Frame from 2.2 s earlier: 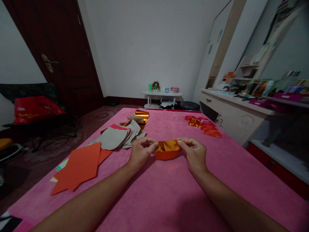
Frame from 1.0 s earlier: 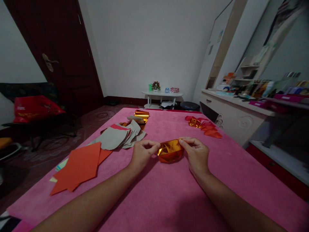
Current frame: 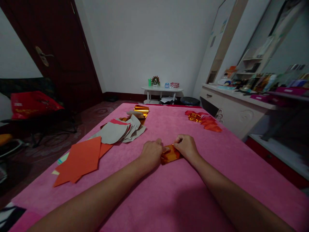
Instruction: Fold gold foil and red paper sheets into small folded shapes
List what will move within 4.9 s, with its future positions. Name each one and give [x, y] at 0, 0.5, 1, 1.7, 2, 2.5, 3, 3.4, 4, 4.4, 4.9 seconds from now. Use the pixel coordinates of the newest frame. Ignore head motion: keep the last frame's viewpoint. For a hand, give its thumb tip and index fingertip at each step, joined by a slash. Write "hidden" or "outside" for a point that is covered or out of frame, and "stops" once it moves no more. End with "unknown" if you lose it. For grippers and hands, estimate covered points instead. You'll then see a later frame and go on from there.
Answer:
gold foil paper sheet: [170, 155] [166, 156] [168, 155] [172, 150] [167, 155] [167, 155] [171, 154] [165, 148] [164, 145] [165, 150] [161, 146]
left hand: [163, 151]/[167, 150] [163, 154]/[166, 151] [166, 155]/[169, 151] [158, 158]/[160, 156] [160, 158]/[158, 156] [167, 168]/[164, 151] [164, 148]/[161, 143] [165, 142]/[162, 145] [157, 137]/[154, 145] [165, 139]/[158, 144] [157, 134]/[151, 141]
right hand: [177, 144]/[175, 145] [173, 149]/[170, 151] [174, 151]/[173, 150] [161, 158]/[159, 147] [175, 156]/[173, 146] [178, 156]/[173, 147] [169, 148]/[170, 146] [166, 143]/[167, 143] [170, 139]/[170, 143] [165, 142]/[169, 145] [166, 139]/[169, 144]

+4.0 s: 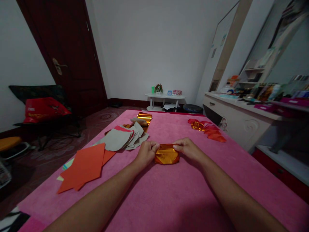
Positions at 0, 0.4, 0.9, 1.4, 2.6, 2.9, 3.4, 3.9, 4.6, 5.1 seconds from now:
gold foil paper sheet: [167, 155] [167, 160] [164, 155] [167, 154] [163, 152] [162, 151] [166, 134] [159, 140] [163, 159] [166, 146]
left hand: [160, 145]/[157, 154] [168, 148]/[161, 153] [160, 143]/[154, 150] [160, 145]/[158, 147] [158, 144]/[158, 148] [156, 143]/[156, 147] [152, 135]/[153, 136] [157, 138]/[156, 144] [163, 148]/[160, 150] [161, 146]/[160, 139]
right hand: [172, 148]/[173, 152] [168, 151]/[172, 155] [169, 148]/[172, 154] [173, 147]/[175, 152] [166, 147]/[166, 138] [171, 144]/[170, 148] [177, 139]/[173, 138] [173, 148]/[167, 149] [166, 145]/[167, 146] [173, 138]/[172, 141]

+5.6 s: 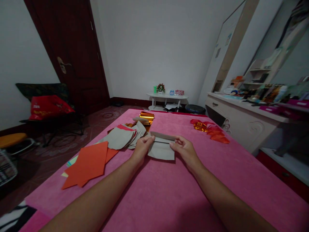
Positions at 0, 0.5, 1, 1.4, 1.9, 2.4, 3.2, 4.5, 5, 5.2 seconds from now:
gold foil paper sheet: [162, 147] [165, 149] [164, 145] [168, 142] [166, 144] [165, 145] [165, 145] [166, 140] stops
left hand: [156, 137]/[158, 142] [161, 143]/[158, 138] [154, 139]/[150, 136] [154, 138]/[156, 137] [161, 146]/[159, 134] [161, 145]/[157, 133] [161, 145]/[159, 137] [159, 140]/[159, 138] [159, 141]/[160, 142] [159, 141]/[160, 143]
right hand: [170, 143]/[171, 139] [176, 141]/[177, 137] [173, 144]/[172, 140] [177, 142]/[176, 138] [173, 148]/[172, 135] [174, 145]/[173, 136] [177, 142]/[174, 137] [174, 144]/[173, 147] [175, 142]/[177, 146] [174, 143]/[177, 147]

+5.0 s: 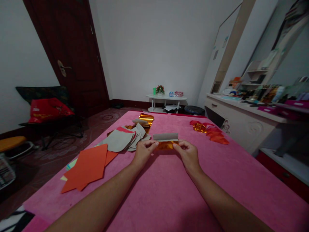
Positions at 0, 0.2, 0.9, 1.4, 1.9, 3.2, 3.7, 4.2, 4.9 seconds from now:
gold foil paper sheet: [166, 142] [165, 143] [165, 144] [167, 154] [171, 156] [169, 149] [175, 154] [171, 157] [172, 156]
left hand: [159, 143]/[160, 144] [159, 143]/[159, 145] [159, 145]/[157, 145] [159, 151]/[159, 147] [164, 154]/[168, 150] [169, 151]/[168, 152] [170, 160]/[175, 159] [172, 170]/[177, 168] [173, 170]/[177, 170]
right hand: [174, 144]/[176, 148] [174, 145]/[177, 149] [172, 145]/[172, 148] [176, 155]/[181, 162] [178, 158]/[182, 165] [189, 162]/[181, 147] [186, 163]/[178, 152] [185, 171]/[181, 171] [186, 170]/[181, 171]

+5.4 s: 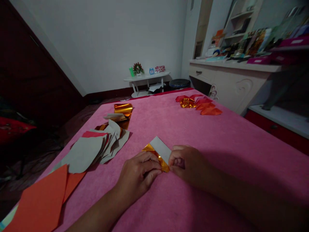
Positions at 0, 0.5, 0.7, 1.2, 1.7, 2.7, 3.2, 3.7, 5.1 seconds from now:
gold foil paper sheet: [159, 153] [160, 152] [160, 152] [160, 152] [160, 152] [158, 150] [172, 157] [172, 156] [172, 155]
left hand: [160, 169]/[164, 171] [161, 165]/[160, 169] [160, 163]/[158, 168] [158, 162]/[158, 168] [158, 162]/[157, 169] [161, 165]/[165, 165] [166, 173]/[170, 168] [166, 177]/[173, 172] [160, 172]/[176, 170]
right hand: [178, 166]/[174, 170] [179, 169]/[174, 172] [175, 169]/[175, 172] [174, 165]/[175, 171] [172, 164]/[174, 168] [173, 159]/[166, 158] [175, 147]/[171, 136] [186, 174]/[177, 173] [181, 168]/[173, 172]

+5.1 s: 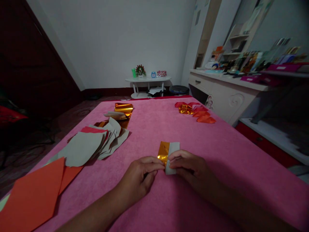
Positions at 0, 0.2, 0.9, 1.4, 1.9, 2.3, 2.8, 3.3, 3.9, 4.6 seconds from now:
gold foil paper sheet: [168, 155] [169, 155] [168, 156] [169, 156] [168, 156] [168, 155] [168, 155] [167, 154] [167, 157] [183, 170]
left hand: [156, 171]/[172, 169] [158, 177]/[174, 173] [163, 181]/[173, 173] [162, 182]/[173, 177] [165, 182]/[175, 174] [165, 183]/[178, 173] [165, 182]/[177, 173] [165, 182]/[176, 177] [170, 183]/[173, 175] [167, 171]/[164, 166]
right hand: [176, 168]/[169, 171] [175, 168]/[169, 172] [173, 168]/[172, 171] [174, 166]/[173, 169] [174, 165]/[173, 168] [172, 165]/[173, 169] [173, 163]/[173, 168] [174, 162]/[176, 165] [160, 145]/[158, 140] [181, 156]/[180, 158]

